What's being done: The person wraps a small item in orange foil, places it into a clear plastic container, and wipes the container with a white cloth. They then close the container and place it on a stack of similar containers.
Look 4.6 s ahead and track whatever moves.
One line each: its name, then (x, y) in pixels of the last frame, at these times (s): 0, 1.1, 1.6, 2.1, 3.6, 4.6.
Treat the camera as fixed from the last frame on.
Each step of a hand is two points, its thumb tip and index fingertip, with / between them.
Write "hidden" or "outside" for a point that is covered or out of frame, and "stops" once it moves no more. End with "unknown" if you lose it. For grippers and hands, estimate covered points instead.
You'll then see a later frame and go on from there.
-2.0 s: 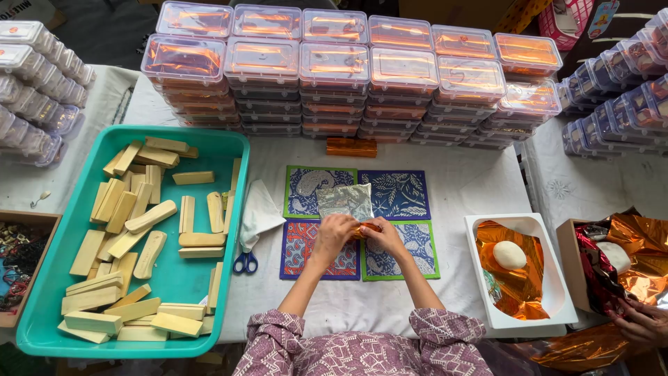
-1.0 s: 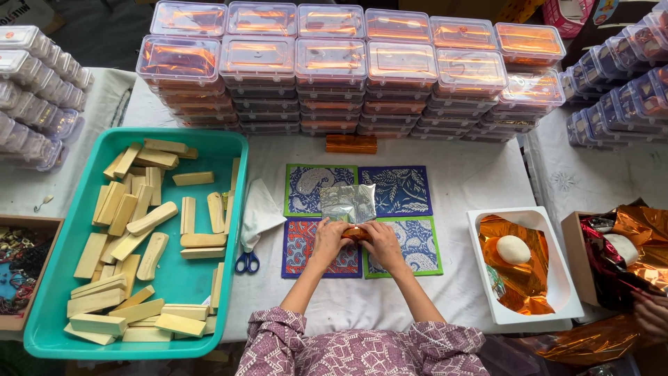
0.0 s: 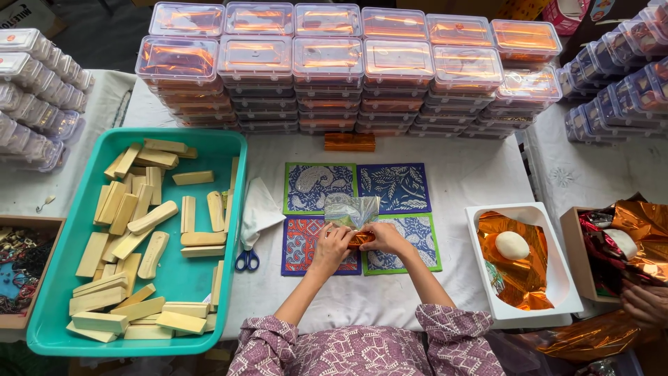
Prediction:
left hand: (349, 250)/(354, 230) (353, 246)/(353, 226) (348, 249)/(349, 226) (345, 238)/(340, 226) stops
right hand: (360, 251)/(359, 235) (359, 253)/(361, 226) (361, 244)/(358, 222) (359, 235)/(364, 221) (361, 227)/(364, 215) (360, 225)/(352, 204)

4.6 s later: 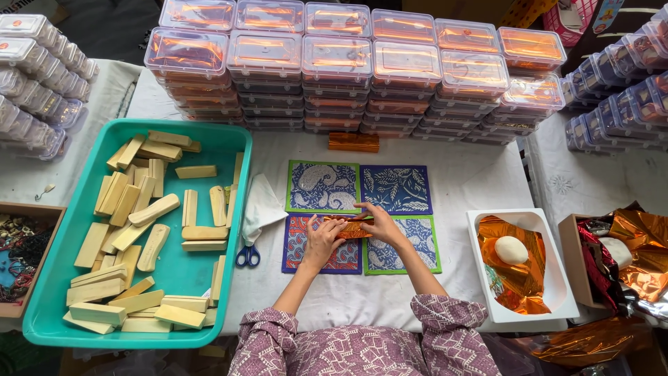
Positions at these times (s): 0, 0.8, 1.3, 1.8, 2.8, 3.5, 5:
orange foil-wrapped block: (352, 229) (352, 230) (351, 229) (351, 229) (352, 224) (357, 158) (351, 144)
left hand: (343, 241)/(346, 221) (347, 231)/(344, 219) (344, 240)/(344, 221) (343, 239)/(344, 222) (342, 236)/(343, 216) (351, 169)/(347, 143) (335, 146)/(321, 137)
right hand: (362, 226)/(355, 204) (363, 229)/(355, 221) (362, 227)/(358, 222) (353, 240)/(358, 220) (360, 233)/(359, 214) (366, 166)/(366, 150) (363, 142)/(372, 139)

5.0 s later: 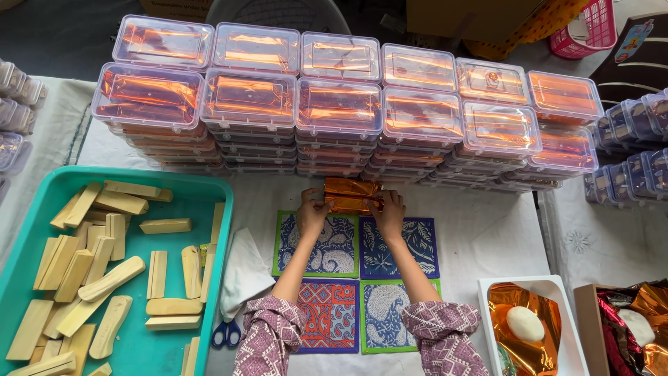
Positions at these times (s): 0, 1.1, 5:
orange foil-wrapped block: (351, 205) (361, 222) (361, 222)
left hand: (332, 202)/(316, 189) (352, 330)/(348, 308) (362, 337)/(352, 316)
right hand: (365, 201)/(375, 197) (353, 310)/(359, 287) outside

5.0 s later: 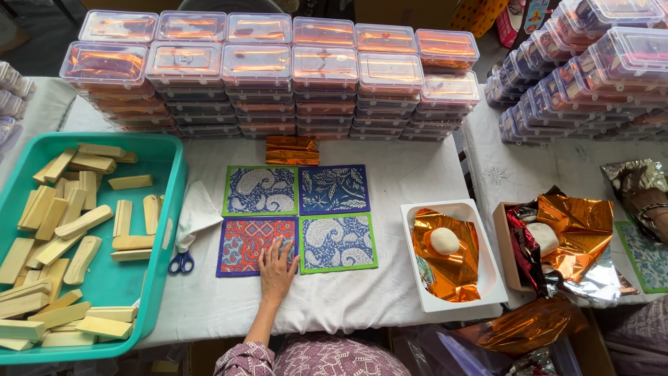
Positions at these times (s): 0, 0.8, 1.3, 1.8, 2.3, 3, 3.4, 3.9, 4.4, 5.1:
clear hinged plastic container: hidden (318, 224) (320, 221) (304, 215) (302, 215) (292, 212) (297, 199) (296, 199) (296, 199) (294, 206)
white cloth: (196, 215) (196, 215) (196, 215) (196, 215) (196, 215) (252, 208) (288, 229) (285, 217) (291, 224) (303, 209)
left hand: (300, 257)/(290, 239) (297, 255)/(282, 237) (296, 253)/(286, 239) (285, 259)/(266, 245) (212, 234)/(221, 225) (243, 198)/(246, 197) (275, 226)/(275, 217) (270, 211)/(268, 200) (285, 232)/(269, 204) (288, 230)/(278, 211)
right hand: outside/(530, 371) (321, 278)/(321, 259) (342, 272)/(340, 267) (294, 256)/(290, 249) (283, 254)/(283, 246) (277, 247)/(286, 224) (306, 225)/(310, 220) (298, 222)/(301, 216) (308, 220)/(315, 210) (307, 220)/(313, 212)

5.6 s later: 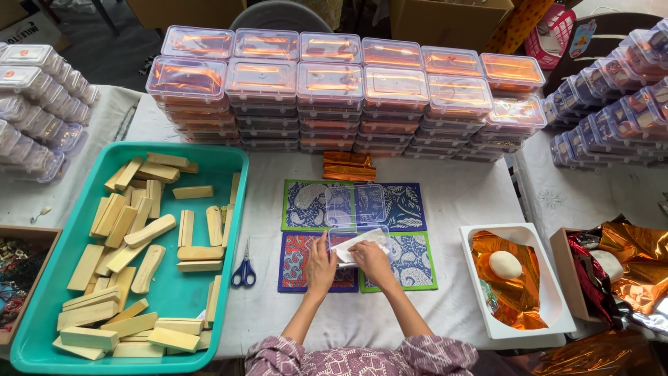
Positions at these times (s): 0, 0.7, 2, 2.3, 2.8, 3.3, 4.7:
white cloth: (357, 247) (356, 247) (372, 244) (365, 245) (338, 242) (374, 240) (347, 241)
right hand: (352, 254)/(350, 249) (354, 256)/(360, 237) (370, 255)/(367, 256) (364, 256)/(360, 258) (342, 245)/(334, 243) (372, 246)/(371, 236) (337, 254)/(340, 255)

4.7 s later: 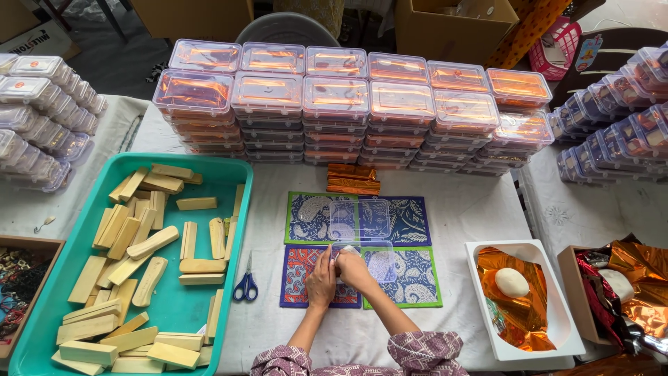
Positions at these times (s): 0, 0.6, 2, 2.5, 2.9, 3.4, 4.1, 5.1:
white cloth: (348, 254) (348, 257) (381, 265) (357, 271) (341, 268) (339, 254) (346, 255) (299, 250)
left hand: (332, 261)/(328, 244) (332, 260)/(328, 243) (331, 262)/(329, 245) (330, 262)/(329, 245) (330, 262)/(328, 245) (330, 260)/(328, 244) (335, 258)/(326, 247) (282, 248)/(282, 252)
right hand: (338, 266)/(341, 267) (350, 260)/(345, 254) (376, 272)/(376, 270) (359, 275)/(358, 276) (343, 276)/(338, 273) (340, 257)/(340, 251) (353, 257)/(352, 249) (350, 256)/(350, 252)

